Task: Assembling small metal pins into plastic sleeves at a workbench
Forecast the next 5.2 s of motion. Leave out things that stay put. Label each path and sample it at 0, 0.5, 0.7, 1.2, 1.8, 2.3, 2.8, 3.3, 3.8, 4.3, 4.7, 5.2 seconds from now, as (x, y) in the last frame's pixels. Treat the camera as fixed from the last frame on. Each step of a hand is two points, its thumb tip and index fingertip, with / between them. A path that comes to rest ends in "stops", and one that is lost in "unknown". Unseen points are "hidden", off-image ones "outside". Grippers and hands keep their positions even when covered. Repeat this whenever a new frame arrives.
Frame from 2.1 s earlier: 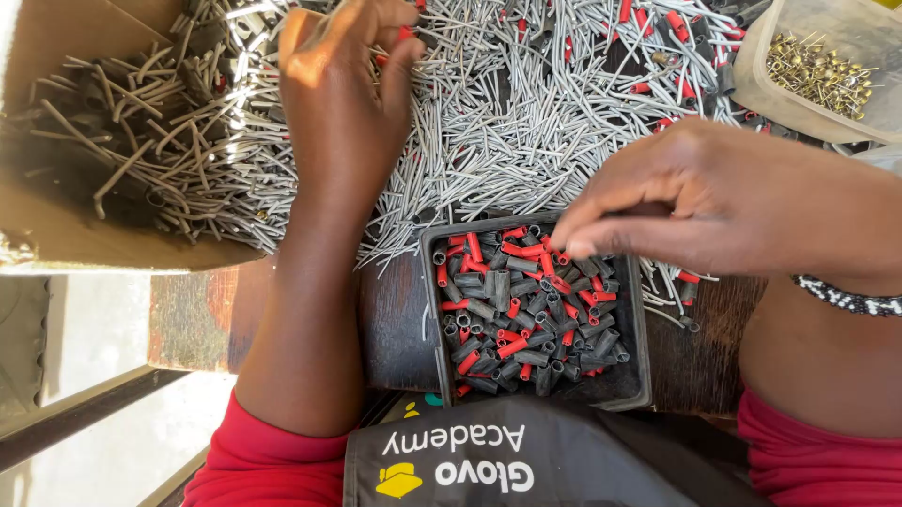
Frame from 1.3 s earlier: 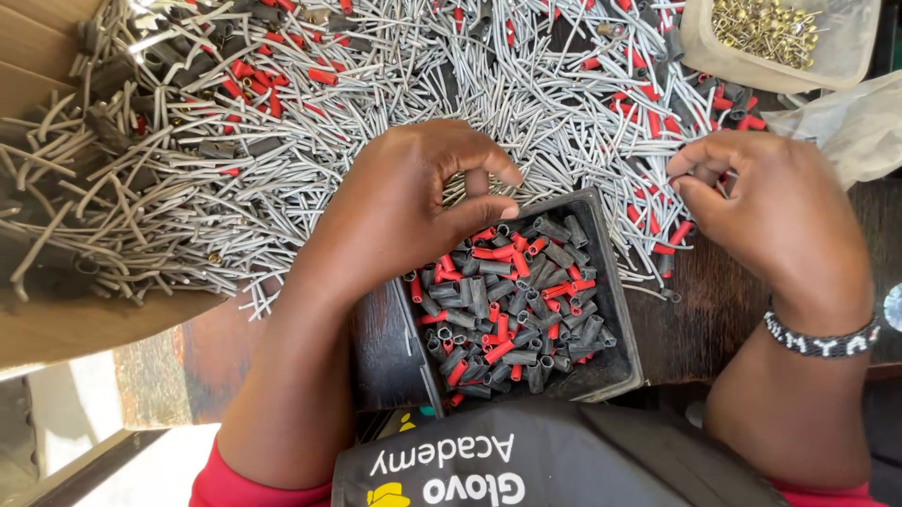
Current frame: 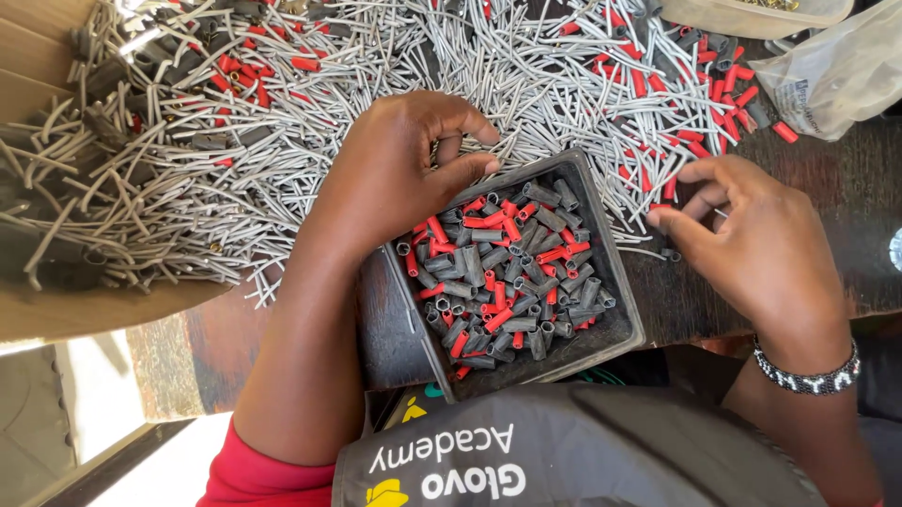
red plastic sleeve: (669, 187) (671, 201) (671, 204) (550, 258) hidden hidden hidden hidden hidden hidden hidden hidden
dark grey plastic sleeve: hidden hidden hidden hidden hidden hidden (588, 75) (553, 25) (490, 52) (447, 61) (454, 65) (455, 74)
dark grey plastic sleeve: hidden hidden hidden hidden hidden hidden hidden hidden hidden (558, 72) (540, 17) (602, 22)
left hand: (497, 158)/(496, 147) (495, 160)/(494, 146) (493, 160)/(492, 147) (492, 159)/(491, 147) (493, 160)/(492, 146) (489, 161)/(488, 145) (486, 158)/(490, 146) (505, 157)/(507, 137) (518, 65)/(502, 20) (474, 77)/(462, 70) (480, 81)/(462, 90) (483, 86)/(468, 71)
right hand: (659, 218)/(679, 185) (667, 215)/(670, 194) (671, 221)/(671, 198) (598, 276)/(590, 221) (613, 165)/(628, 112) (662, 69)/(682, 49) (577, 100)/(593, 67) (536, 41)/(551, 42) (501, 48)/(506, 44) (568, 75)/(565, 70) (516, 31)/(563, 27) (559, 53)/(559, 25)

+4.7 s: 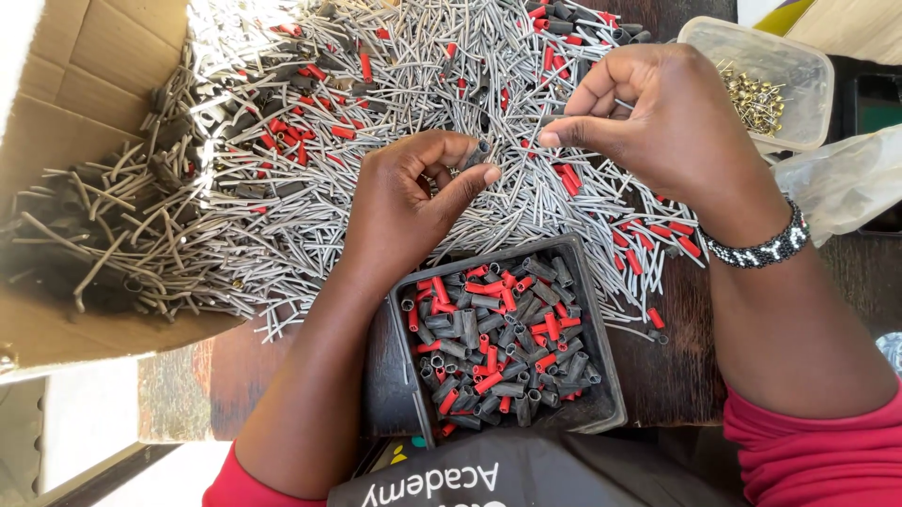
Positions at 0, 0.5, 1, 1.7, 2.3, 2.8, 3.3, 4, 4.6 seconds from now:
dark grey plastic sleeve: (476, 155) (477, 161) (475, 162) (474, 163) (472, 163) (472, 166) (473, 172) (479, 189) (492, 243)
dark grey plastic sleeve: (554, 123) (606, 132) hidden hidden hidden hidden hidden (593, 258) (554, 283)
small bunch of red plastic sleeves: (568, 177) (568, 177) (568, 177) (565, 145) (570, 156) (562, 147) (566, 144) (531, 305) (545, 321)
left hand: (497, 171)/(481, 175) (500, 175)/(488, 159) (498, 175)/(484, 159) (496, 176)/(484, 165) (497, 177)/(483, 165) (496, 178)/(484, 164) (494, 187)/(481, 176) (505, 201)/(496, 179) (514, 264)/(515, 250)
right hand: (532, 131)/(573, 133) (568, 152)/(570, 129) (582, 179)/(572, 169) (579, 144)/(599, 162) (585, 162)/(580, 151) (554, 156)/(578, 161) (564, 152)/(613, 160) (545, 300)/(522, 284) (567, 266)/(511, 281)

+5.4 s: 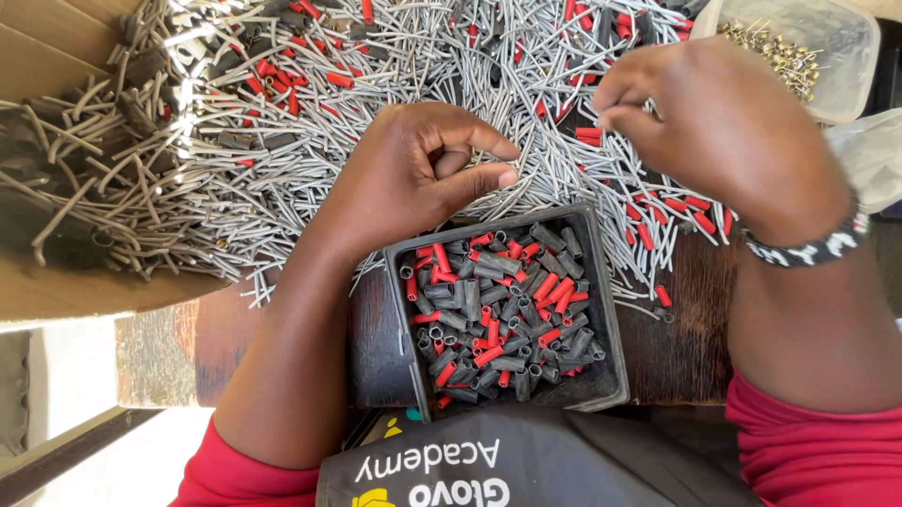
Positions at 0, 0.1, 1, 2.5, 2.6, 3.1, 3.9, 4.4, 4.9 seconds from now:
red plastic sleeve: (588, 135) (588, 135) (594, 135) hidden hidden (559, 118) (530, 258) hidden hidden
left hand: (518, 175)/(513, 164) (516, 172)/(516, 158) (514, 165)/(511, 159) (502, 165)/(500, 157) (505, 165)/(503, 157) (508, 168)/(502, 162) (499, 166)/(498, 157) (497, 164)/(495, 155) (325, 78)/(342, 67)
right hand: (607, 109)/(608, 112) (599, 122)/(595, 126) (596, 153)/(614, 137) (629, 174)/(650, 181) (607, 155)/(621, 147) (572, 126)/(561, 109) (555, 170)/(555, 165) (546, 111)/(536, 99) (533, 93)/(544, 104)

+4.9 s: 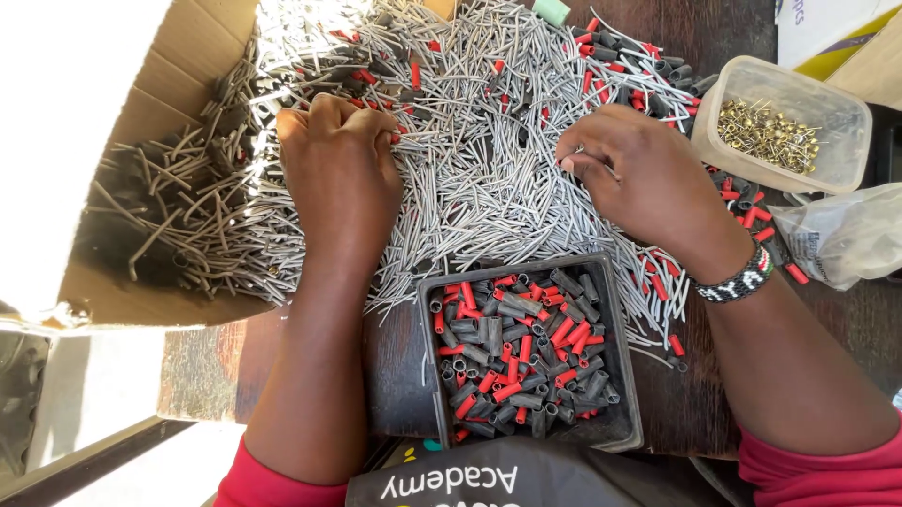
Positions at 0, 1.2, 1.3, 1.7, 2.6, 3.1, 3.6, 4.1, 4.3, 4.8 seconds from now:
bunch of white wire pieces: (592, 161) (584, 158) (579, 158) (576, 155) (649, 98) (666, 99) outside hidden hidden hidden
left hand: (379, 132)/(394, 124) (370, 147)/(395, 137) (377, 141)/(399, 127) (370, 144)/(391, 140) (528, 225)/(525, 234) (520, 197)/(512, 180) (488, 188)/(478, 154) (462, 178)/(479, 167) (460, 176)/(472, 171) (466, 185)/(470, 177)
right hand: (558, 153)/(567, 162) (598, 152)/(574, 155) (599, 151)/(566, 139) (588, 140)/(579, 142) (658, 57)/(667, 74) (685, 61)/(690, 66) outside outside outside (572, 171)/(572, 177)

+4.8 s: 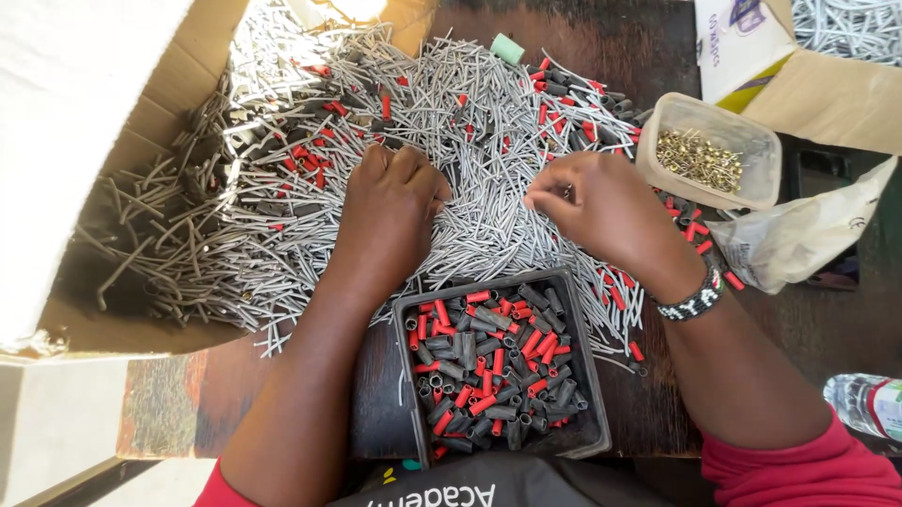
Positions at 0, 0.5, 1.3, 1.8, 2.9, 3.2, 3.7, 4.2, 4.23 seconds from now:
bunch of white wire pieces: hidden hidden (534, 173) (497, 193) (514, 199) (516, 202) outside hidden hidden
left hand: (435, 208)/(439, 201) (444, 206)/(446, 200) (468, 196)/(475, 196) (492, 195)/(494, 196) (472, 179)/(458, 166) (485, 186)/(476, 169) (474, 214)/(455, 181) (460, 206)/(455, 200) (461, 207)/(455, 199)
right hand: (531, 195)/(531, 199) (523, 211)/(519, 206) (536, 166)/(524, 148) (505, 186)/(501, 182) (490, 211)/(498, 213) (501, 213)/(499, 212) outside outside outside

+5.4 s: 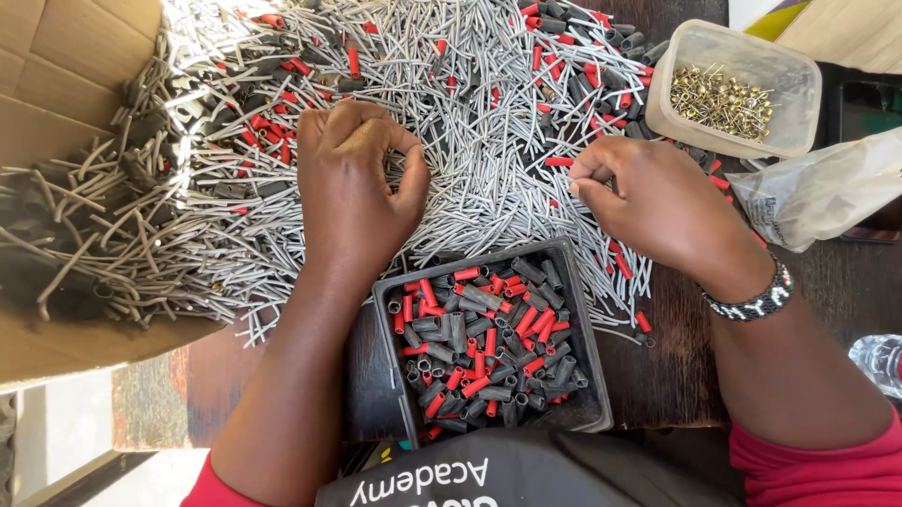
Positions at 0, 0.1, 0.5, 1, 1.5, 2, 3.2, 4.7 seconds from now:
bunch of white wire pieces: hidden hidden hidden hidden (574, 177) (580, 153) (525, 176) hidden
left hand: (409, 149)/(408, 154) (416, 153)/(417, 159) (428, 161)/(429, 167) (428, 160)/(431, 166) (425, 156)/(433, 165) (447, 147)/(440, 157) (497, 186)/(492, 198) (467, 199)/(443, 157)
right hand: (582, 184)/(579, 192) (572, 185)/(574, 198) (573, 184)/(583, 180) (568, 193)/(583, 172) (579, 188)/(591, 186) (575, 144)/(577, 147) (530, 172)/(521, 168) (703, 63)/(700, 78)

